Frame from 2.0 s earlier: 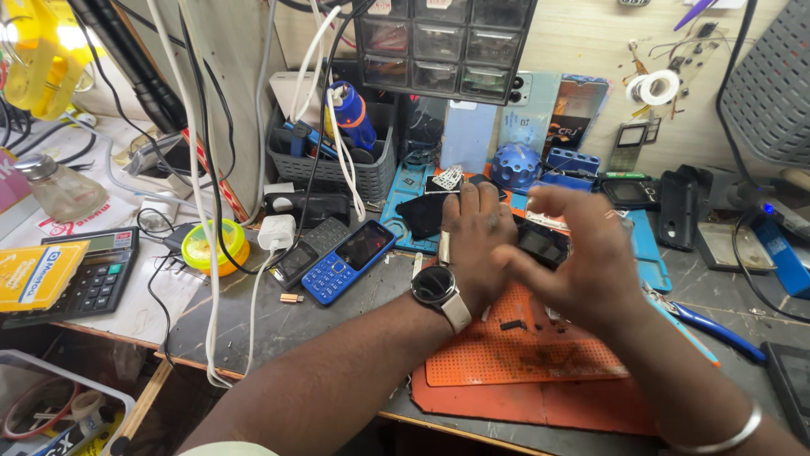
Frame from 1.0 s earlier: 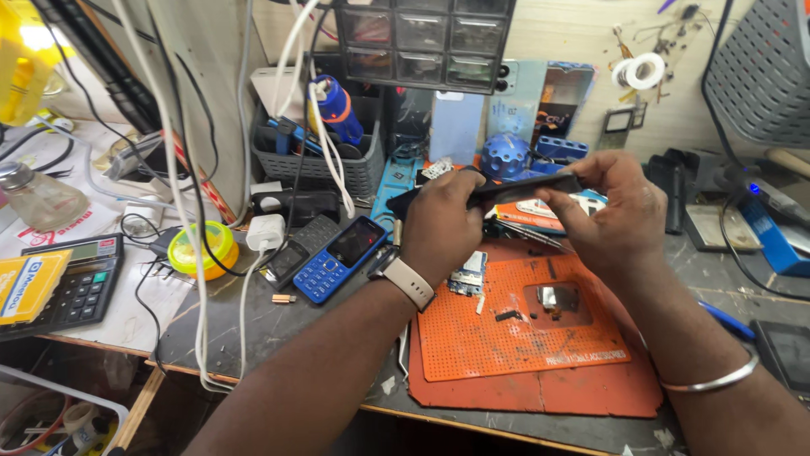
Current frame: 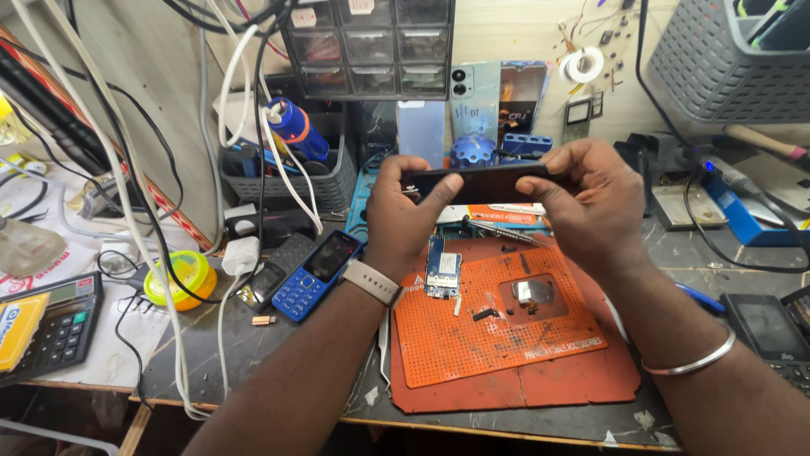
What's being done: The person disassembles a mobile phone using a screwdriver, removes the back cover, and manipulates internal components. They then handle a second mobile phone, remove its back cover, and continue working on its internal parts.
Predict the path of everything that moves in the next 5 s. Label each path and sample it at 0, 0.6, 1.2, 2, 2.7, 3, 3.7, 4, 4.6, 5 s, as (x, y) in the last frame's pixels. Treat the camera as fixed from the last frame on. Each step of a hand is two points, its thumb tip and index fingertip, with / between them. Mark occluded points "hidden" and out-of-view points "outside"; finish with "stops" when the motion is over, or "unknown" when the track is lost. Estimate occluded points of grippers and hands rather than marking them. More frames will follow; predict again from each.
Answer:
black smartphone body with white battery: (481, 182) (487, 179) (488, 189) (484, 191) (474, 192) (473, 198) (477, 200) (458, 199) (464, 176) (483, 222)
dark gray phone back cover: (481, 186) (487, 183) (488, 192) (483, 195) (473, 193) (472, 199) (476, 202) (459, 199) (465, 176) (486, 223)
left hand: (454, 186)/(426, 174) (458, 202)/(452, 191) (461, 204)/(452, 195) (457, 198)/(443, 182) (464, 201)/(452, 187) (473, 203)/(460, 191) (467, 203)/(453, 192) (424, 167)/(422, 164) (466, 195)/(444, 145) (488, 229)/(493, 185)
right hand: (526, 180)/(550, 176) (524, 177)/(558, 161) (514, 187)/(559, 174) (500, 205)/(540, 192) (517, 199)/(531, 191) (521, 200)/(523, 197) (491, 225)/(500, 194) (475, 247)/(485, 192) (489, 216)/(474, 192) (541, 167)/(508, 160)

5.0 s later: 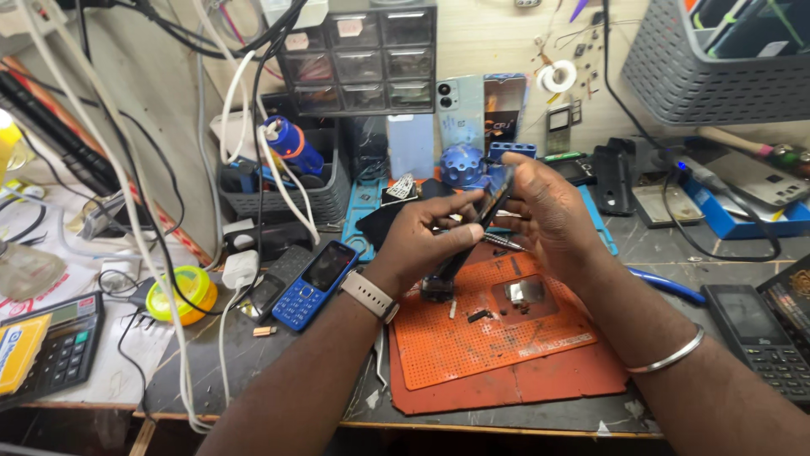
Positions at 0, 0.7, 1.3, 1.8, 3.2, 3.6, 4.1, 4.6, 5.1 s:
black smartphone body with white battery: (476, 225) (481, 225) (480, 223) (486, 212) (431, 194) (438, 201) (432, 204) (432, 204) (450, 211)
small SIM card tray: hidden hidden hidden hidden hidden (491, 222) (500, 229) (486, 286) (494, 284)
left hand: (480, 232)/(484, 191) (463, 219)/(485, 215) (472, 226)/(493, 212) (468, 219)/(478, 225) (434, 182)/(442, 185) (441, 191)/(449, 193) (436, 190)/(444, 193) (434, 190)/(441, 193) (433, 183)/(451, 172)
right hand: (527, 172)/(497, 166) (535, 177)/(502, 172) (520, 171)/(509, 190) (519, 169)/(513, 191) (486, 223)/(480, 216) (493, 230)/(480, 217) (512, 227)/(488, 220) (494, 277)/(489, 268) (457, 278)/(470, 213)

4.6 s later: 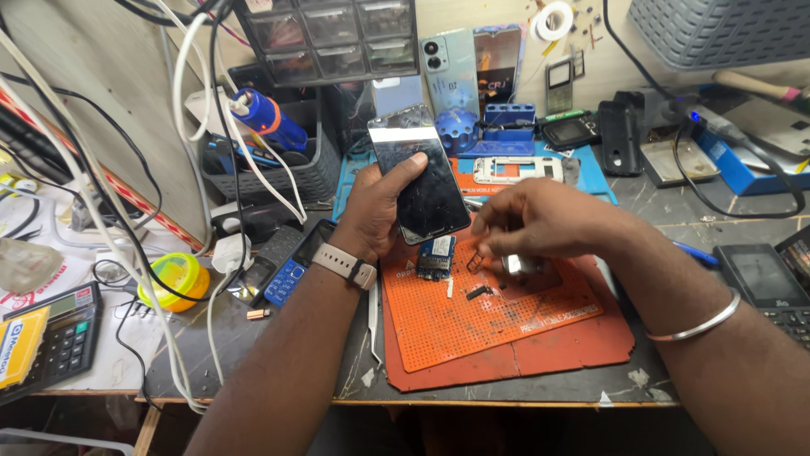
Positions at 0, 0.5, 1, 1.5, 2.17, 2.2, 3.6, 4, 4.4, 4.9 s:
black smartphone body with white battery: (419, 176) (437, 183) (427, 178) (444, 175) (482, 155) (487, 153) (436, 205) (445, 220) (441, 221) (443, 230)
dark gray phone back cover: hidden hidden (422, 179) (427, 179) (429, 189) (428, 191) (463, 267) stops
silver precision screwdriver: hidden hidden hidden hidden hidden hidden (487, 207) (493, 192) (499, 178) (490, 137)
left hand: (420, 161)/(428, 164) (416, 153)/(438, 140) (431, 159)/(416, 119) (436, 168)/(408, 122) (416, 174)/(420, 141) (417, 176)/(417, 142) (435, 190)/(439, 169) (445, 207)/(448, 187) (443, 207)/(441, 174) (446, 214)/(450, 156)
right hand: (488, 250)/(483, 241) (447, 254)/(460, 183) (454, 232)/(447, 192) (476, 224)/(444, 183) (502, 182)/(488, 164) (508, 176)/(494, 158) (498, 214)/(489, 191) (489, 217)/(489, 203) (507, 180)/(508, 172) (497, 155)/(487, 139)

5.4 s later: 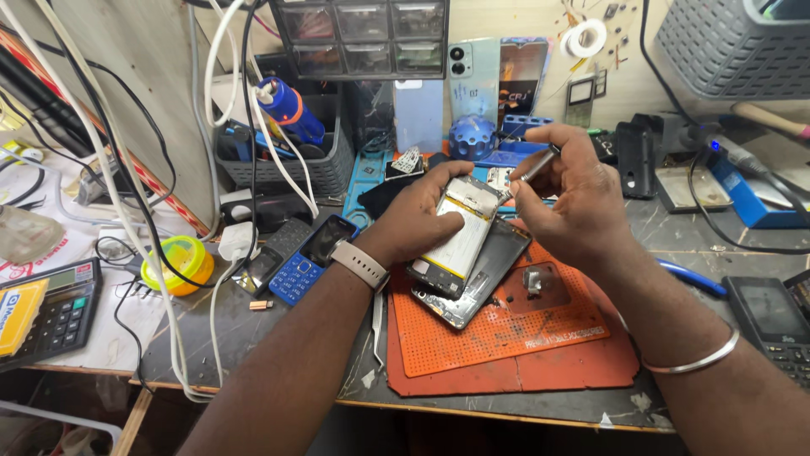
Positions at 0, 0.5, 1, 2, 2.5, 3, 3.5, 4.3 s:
right hand: (519, 185)/(538, 137) (518, 185)/(534, 151) (512, 189)/(536, 176) (510, 194)/(528, 163) (510, 200)/(522, 162) (512, 200)/(526, 166) (504, 208)/(519, 153) (514, 195)/(523, 141)

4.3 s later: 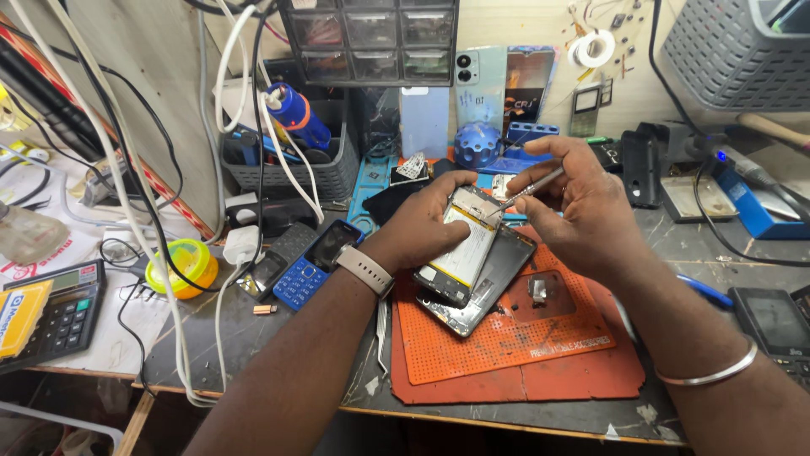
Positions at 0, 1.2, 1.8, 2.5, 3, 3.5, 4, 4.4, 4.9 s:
black smartphone body with white battery: (462, 244) (444, 206) (446, 208) (446, 209) (447, 210) (448, 205) (452, 211) (450, 214) (453, 220)
silver precision screwdriver: (530, 190) (511, 211) (501, 216) (497, 218) (503, 215) (507, 205) (510, 208) (506, 219) (505, 224)
left hand: (465, 228)/(475, 178) (440, 193)/(418, 145) (442, 194)/(420, 146) (441, 196)/(419, 147) (443, 196)/(421, 148) (443, 190)/(417, 141) (446, 193)/(420, 145) (444, 198)/(416, 149) (449, 199)/(425, 150)
right hand: (524, 203)/(534, 149) (500, 216)/(512, 184) (496, 231)/(496, 195) (497, 234)/(498, 196) (496, 228)/(501, 185) (491, 228)/(503, 180) (495, 223)/(507, 180) (501, 230)/(507, 187) (494, 242)/(500, 192)

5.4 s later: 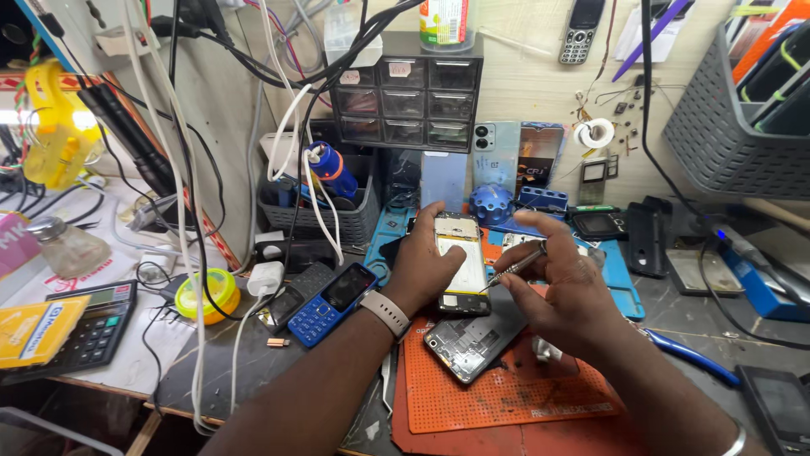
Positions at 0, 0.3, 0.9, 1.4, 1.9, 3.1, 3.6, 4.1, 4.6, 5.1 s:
silver precision screwdriver: (516, 267) (523, 265) (518, 275) (528, 266) (506, 265) (500, 274) (487, 289) (491, 281) (501, 276) (498, 276)
right hand: (507, 283)/(518, 220) (510, 286)/(521, 227) (494, 291)/(494, 280) (491, 278)/(500, 271) (483, 290)/(508, 243) (484, 295)/(500, 251) (485, 309)/(481, 270) (489, 302)/(493, 258) (488, 296)/(497, 255) (483, 302)/(495, 244)

